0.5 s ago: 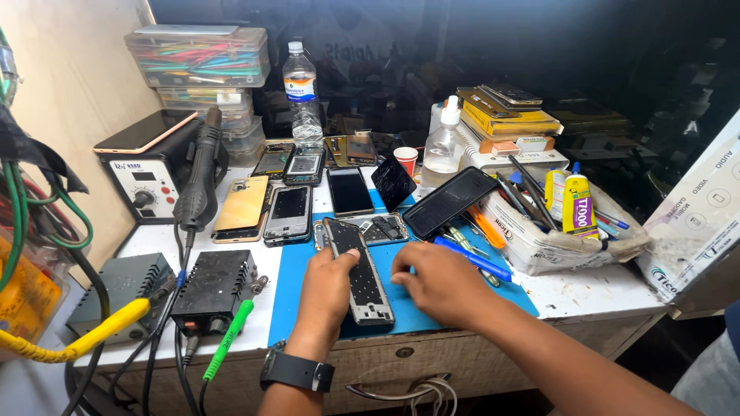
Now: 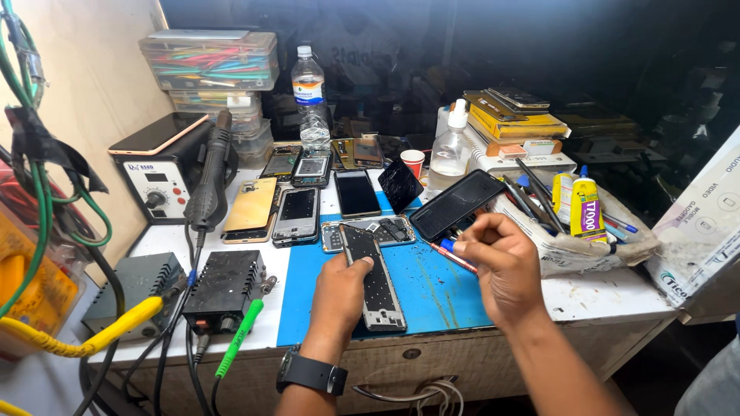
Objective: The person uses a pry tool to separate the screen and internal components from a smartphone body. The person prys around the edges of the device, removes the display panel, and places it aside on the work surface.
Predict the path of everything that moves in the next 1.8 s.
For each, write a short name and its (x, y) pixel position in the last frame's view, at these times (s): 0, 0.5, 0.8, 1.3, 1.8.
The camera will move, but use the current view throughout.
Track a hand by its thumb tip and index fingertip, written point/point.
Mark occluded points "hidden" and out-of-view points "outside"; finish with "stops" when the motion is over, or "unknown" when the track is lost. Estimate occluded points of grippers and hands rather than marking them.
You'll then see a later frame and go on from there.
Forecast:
left hand: (367, 259)/(376, 263) (367, 260)/(376, 267) (371, 260)/(375, 271) (372, 262)/(363, 263) (373, 263)/(357, 259)
right hand: (461, 245)/(473, 225) (469, 243)/(470, 231) (510, 228)/(505, 220) (488, 262)/(484, 254) (524, 219)/(517, 211)

